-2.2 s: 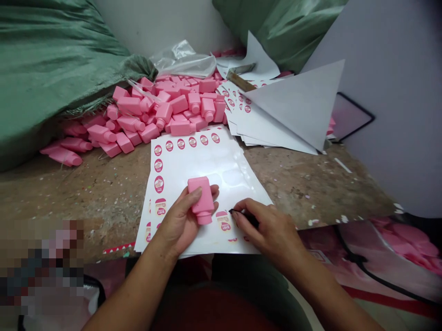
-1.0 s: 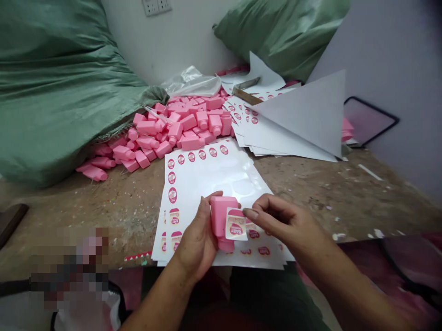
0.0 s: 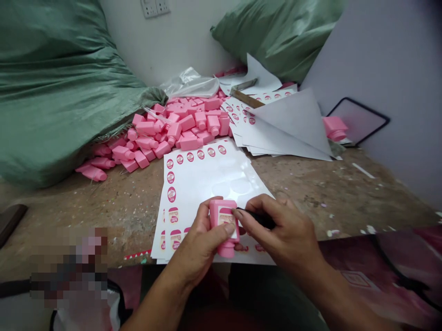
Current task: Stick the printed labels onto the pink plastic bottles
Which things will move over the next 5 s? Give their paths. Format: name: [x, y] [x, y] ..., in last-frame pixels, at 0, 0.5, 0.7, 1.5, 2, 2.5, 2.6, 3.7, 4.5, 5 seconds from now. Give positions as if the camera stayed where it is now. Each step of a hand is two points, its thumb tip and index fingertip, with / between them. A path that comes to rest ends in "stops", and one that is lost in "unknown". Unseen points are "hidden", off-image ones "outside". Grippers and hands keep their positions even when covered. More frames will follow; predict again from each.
pink plastic bottle: [224, 226] [227, 232] [226, 229] [226, 237] [221, 234] [225, 232] [225, 233] [222, 230] [153, 288] hidden
black pen-like tool: [258, 218] [267, 223] [268, 225] [270, 220] [274, 218] [253, 220] [254, 218] [245, 223] [257, 205] [269, 203]
pink printed label: [228, 222] [229, 227] [230, 227] [234, 239] [244, 232] [230, 232] [230, 230] [228, 226] [154, 295] hidden
left hand: [235, 222]/[227, 203] [237, 227]/[225, 204] [238, 227]/[222, 201] [217, 223]/[221, 204] [217, 215]/[220, 208] [207, 207]/[221, 203] [207, 208]/[221, 203] [235, 230]/[223, 204] [154, 321]/[164, 252] [83, 285]/[94, 270]
right hand: [238, 210]/[248, 219] [249, 216]/[243, 215] [245, 222]/[244, 213] [253, 220]/[260, 227] [244, 224]/[248, 223] [234, 218]/[233, 191] [234, 217]/[233, 191] [233, 217]/[228, 192] [240, 208]/[240, 202] unknown

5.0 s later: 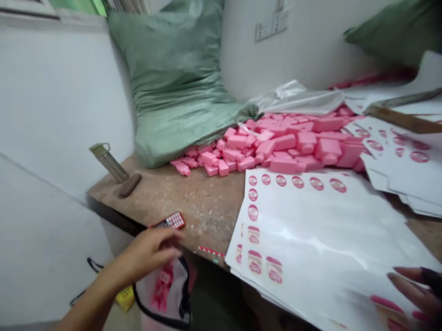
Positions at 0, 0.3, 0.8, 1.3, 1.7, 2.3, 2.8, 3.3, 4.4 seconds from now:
pink plastic bottle: [182, 168] [182, 168] [200, 171] [368, 265] [351, 256] [356, 259] [349, 255] [355, 259] [362, 265]
pink printed label: [389, 313] [389, 313] [389, 313] [389, 313] [389, 313] [389, 313] [389, 313] [389, 313] outside
left hand: [178, 250]/[183, 243] [190, 169]/[187, 163] [210, 174]/[197, 158] [421, 292]/[391, 258] [391, 255]/[369, 242] [390, 255]/[372, 243] [382, 251]/[365, 237] [388, 258]/[373, 242] [410, 268]/[385, 250]

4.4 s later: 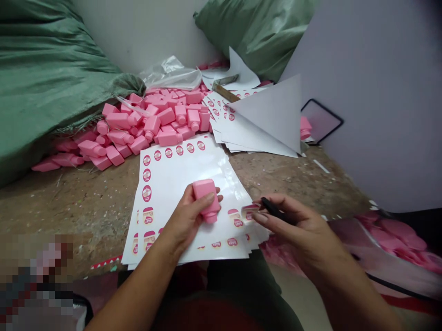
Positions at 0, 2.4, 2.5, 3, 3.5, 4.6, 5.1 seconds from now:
pink plastic bottle: [207, 200] [42, 323] outside hidden hidden hidden hidden
pink plastic bottle: [92, 149] hidden hidden hidden hidden [218, 189] [218, 189]
black pen-like tool: [276, 211] hidden hidden hidden [278, 220] [254, 219] [254, 219]
left hand: [216, 193]/[211, 185] outside/[78, 293] outside [104, 160]/[100, 154] unknown

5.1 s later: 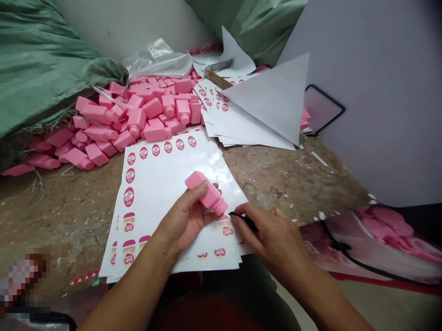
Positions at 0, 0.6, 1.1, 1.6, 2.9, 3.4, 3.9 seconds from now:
pink plastic bottle: [206, 192] [205, 193] [205, 193] [205, 193] [190, 244] stops
black pen-like tool: [247, 221] [246, 221] [245, 220] [250, 220] [239, 222] [211, 229] [209, 227]
pink printed label: [225, 226] [225, 226] [225, 226] [225, 226] [210, 244] [182, 254] [182, 248]
left hand: [206, 182]/[211, 183] [205, 183]/[211, 184] [206, 183]/[211, 184] [205, 185]/[209, 183] [190, 223]/[198, 208] [165, 215]/[183, 207] [164, 216]/[185, 210]
right hand: [239, 215]/[238, 221] [239, 215]/[237, 220] [237, 216]/[237, 221] [239, 218]/[234, 216] [217, 223]/[223, 197] [188, 230]/[194, 204] [189, 226]/[191, 201]

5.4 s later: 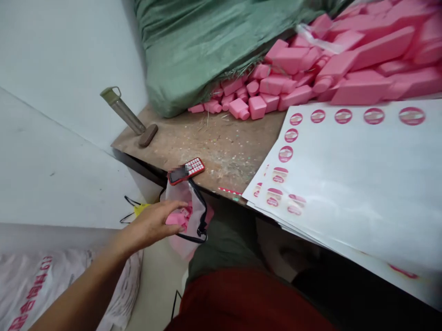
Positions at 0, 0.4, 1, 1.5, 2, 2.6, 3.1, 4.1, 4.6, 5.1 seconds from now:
black pen-like tool: hidden hidden hidden hidden outside [385, 224] [383, 223] [390, 227] [407, 231] [428, 267]
stack of label sheets: [366, 179] [384, 188] [368, 182] [386, 184] [392, 184] [393, 188] stops
pink printed label: [296, 204] [296, 204] [296, 204] [296, 204] [296, 204] [296, 204] [296, 204] [296, 204] [296, 204] [329, 212]
left hand: [181, 224]/[188, 207] [251, 211]/[266, 194] [259, 219]/[270, 188] [276, 227]/[297, 200] [295, 219]/[303, 197] [327, 224]/[318, 212] [326, 222]/[319, 211] [327, 223]/[326, 208] [318, 228]/[328, 188] [313, 234]/[321, 179]

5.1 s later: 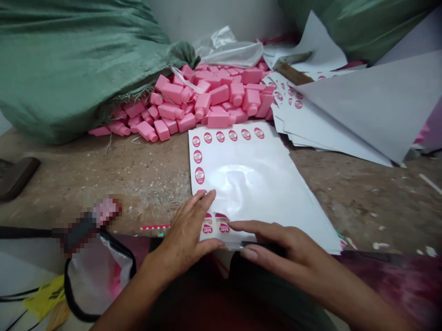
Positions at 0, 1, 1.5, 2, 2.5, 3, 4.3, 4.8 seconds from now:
pink plastic bottle: hidden [156, 123] [161, 135] [225, 233] [240, 245] [243, 246] [223, 263] [80, 305]
black pen-like tool: [268, 247] [287, 220] [296, 208] [292, 223] [272, 224] [268, 222] [259, 223] hidden
pink printed label: [222, 223] [249, 220] [264, 218] [254, 236] [241, 238] [239, 235] [219, 242] hidden
left hand: [221, 242]/[214, 193] [178, 159]/[178, 147] [171, 137]/[168, 131] [225, 216]/[219, 202] [212, 201]/[227, 198] [217, 207]/[227, 200] [249, 274]/[213, 211] [97, 288]/[105, 257]

